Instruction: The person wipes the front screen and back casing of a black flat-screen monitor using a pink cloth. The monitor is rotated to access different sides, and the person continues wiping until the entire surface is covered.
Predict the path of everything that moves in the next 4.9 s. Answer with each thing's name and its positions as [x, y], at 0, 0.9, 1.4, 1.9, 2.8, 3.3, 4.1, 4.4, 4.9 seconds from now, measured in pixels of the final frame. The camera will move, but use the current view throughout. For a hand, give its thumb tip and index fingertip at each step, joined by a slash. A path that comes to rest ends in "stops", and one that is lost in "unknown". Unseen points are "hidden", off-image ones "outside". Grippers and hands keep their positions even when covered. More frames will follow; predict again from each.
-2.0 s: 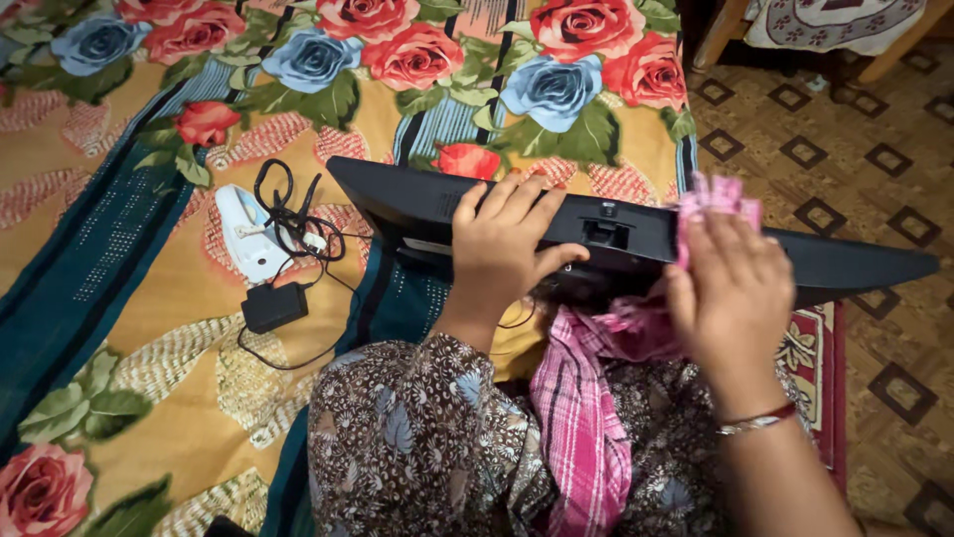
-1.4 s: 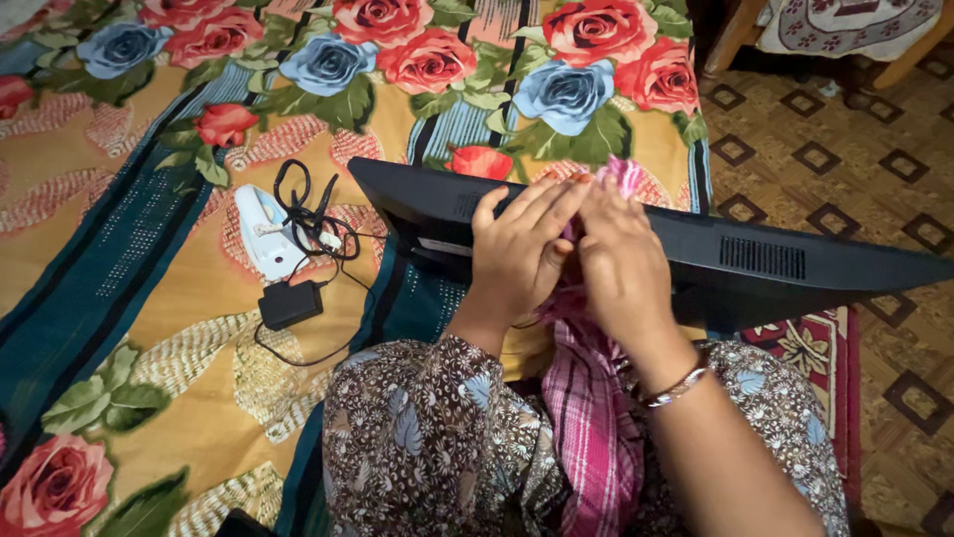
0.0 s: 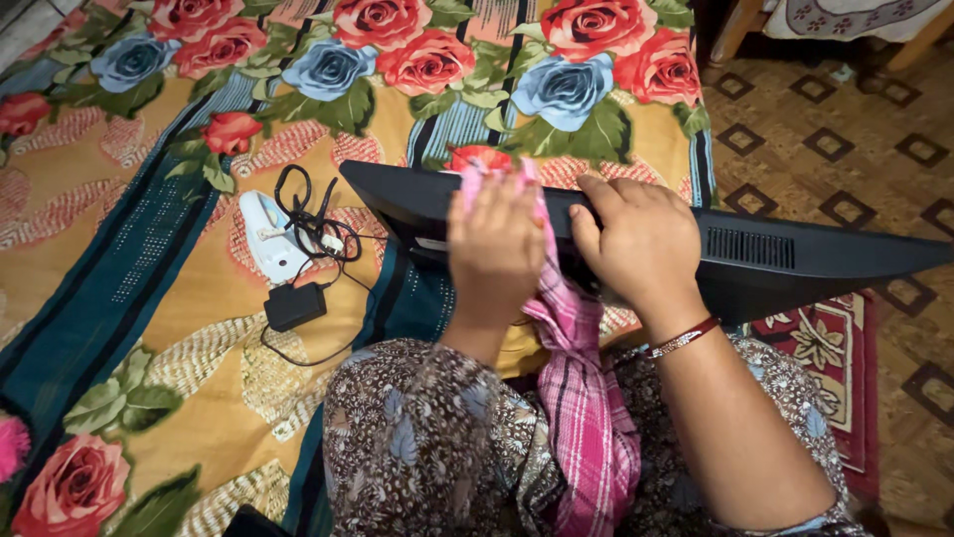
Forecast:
pink plaid cloth: [569, 343] [532, 332] [532, 335] [527, 337] [525, 339] [529, 336] [542, 349] [530, 345] [534, 346]
left hand: [537, 220]/[531, 179] [391, 187]/[372, 151] [422, 190]/[410, 157] [382, 187]/[329, 176] [490, 210]/[455, 184] [445, 195]/[413, 159] [567, 238]/[537, 221] [449, 202]/[429, 168] [532, 231]/[507, 195]

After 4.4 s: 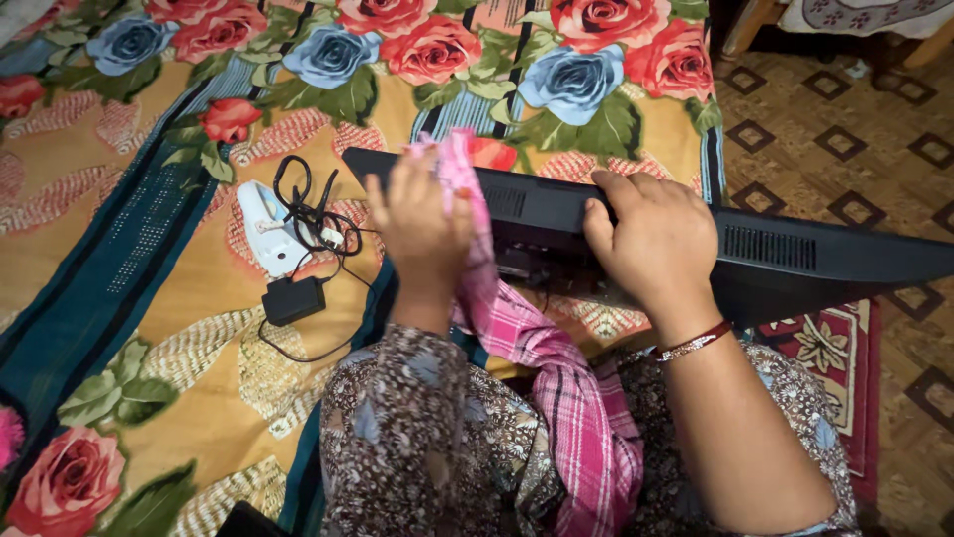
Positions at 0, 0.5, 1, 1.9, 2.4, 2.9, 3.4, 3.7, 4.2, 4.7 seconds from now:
pink plaid cloth: [540, 340] [544, 341] [547, 342] [549, 348] [542, 340] [575, 315] [568, 342] [581, 336] [603, 339] [601, 349]
left hand: [459, 193]/[439, 157] [544, 223]/[519, 186] [477, 201]/[456, 162] [591, 238]/[545, 187] [520, 208]/[484, 123] [559, 211]/[524, 143] [579, 216]/[570, 171] [579, 224]/[568, 177] [601, 231]/[579, 182] [623, 260]/[605, 203]
right hand: [591, 204]/[601, 177] [591, 206]/[600, 178] [589, 208]/[600, 183] [595, 202]/[605, 171] [552, 229]/[559, 206] [701, 228]/[708, 223] [594, 211]/[615, 169] [622, 251]/[658, 185] [704, 232]/[769, 191] [670, 262]/[686, 224]

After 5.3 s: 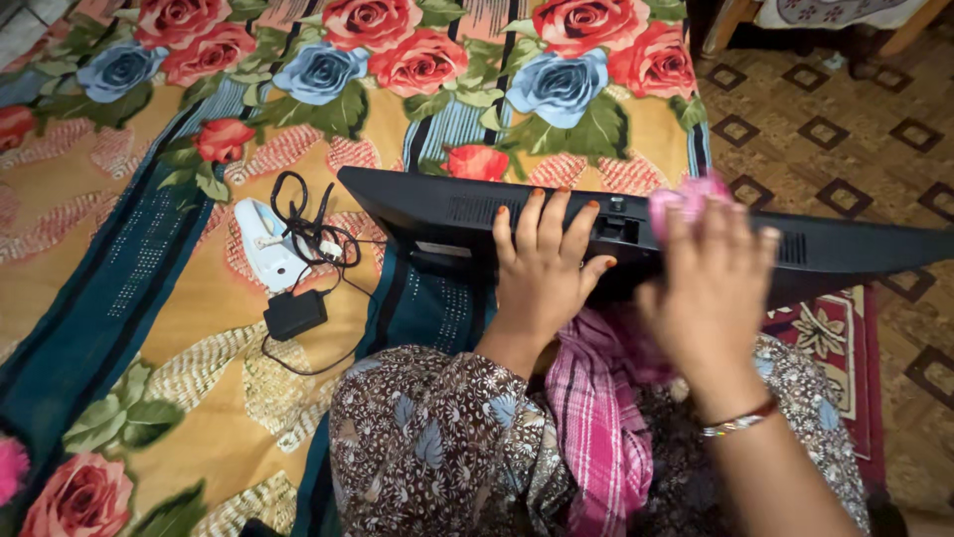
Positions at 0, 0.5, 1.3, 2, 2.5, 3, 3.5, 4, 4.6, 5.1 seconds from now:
black flat-screen monitor: [619, 249] [618, 253] [620, 253] [602, 249] [594, 219] [594, 210] [598, 228] [589, 236] [579, 242] [573, 242]
pink plaid cloth: [604, 355] [639, 345] [656, 349] [633, 367] [622, 362] [627, 370] [640, 370] [628, 369] [589, 417] [588, 448]
left hand: [612, 258]/[591, 204] [611, 257]/[588, 203] [571, 245]/[551, 198] [346, 200]/[330, 179] [381, 214]/[383, 207] [399, 192]/[401, 195] [435, 198]/[426, 209] [469, 236]/[427, 223] [535, 298]/[514, 281] [474, 320]/[466, 326]
right hand: [647, 286]/[682, 203] [749, 265]/[805, 212] [933, 264]/[910, 227] [908, 296]/[907, 266] [846, 262]/[849, 249] [810, 234]/[796, 235] [782, 231]/[767, 251] [688, 252]/[735, 243] [544, 332]/[564, 290] [555, 374]/[554, 357]

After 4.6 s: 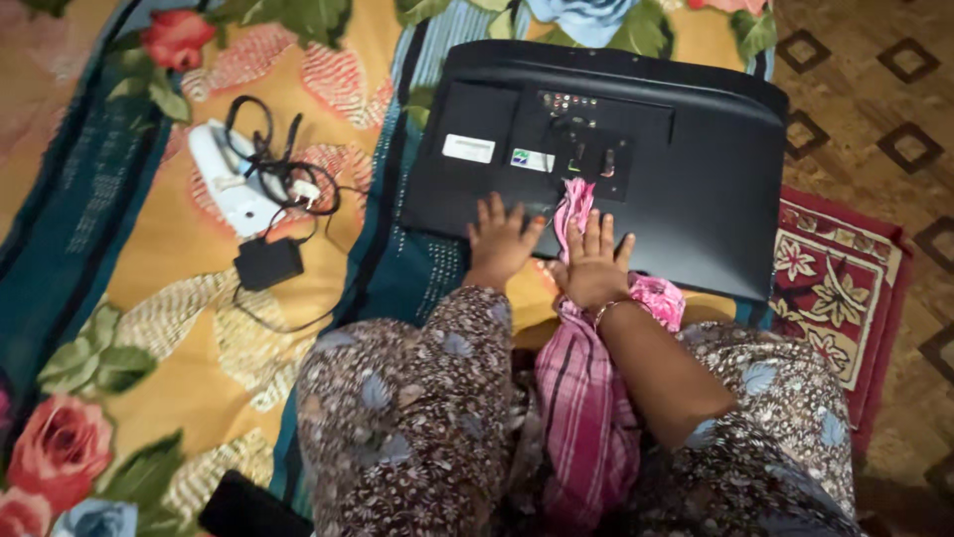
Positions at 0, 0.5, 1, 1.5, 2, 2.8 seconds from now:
pink plaid cloth: [589, 351] [584, 378] [629, 337] [632, 315] [599, 304] [774, 267]
left hand: [542, 225]/[520, 205] [475, 245]/[466, 251] [401, 202]/[373, 208] [431, 183]/[402, 205] [433, 188]/[397, 192] [435, 178]/[396, 177]
right hand: [549, 262]/[574, 218] [557, 306]/[557, 288] [749, 231]/[790, 255] [755, 241]/[808, 265] [584, 297]/[557, 267] [761, 248]/[781, 248]

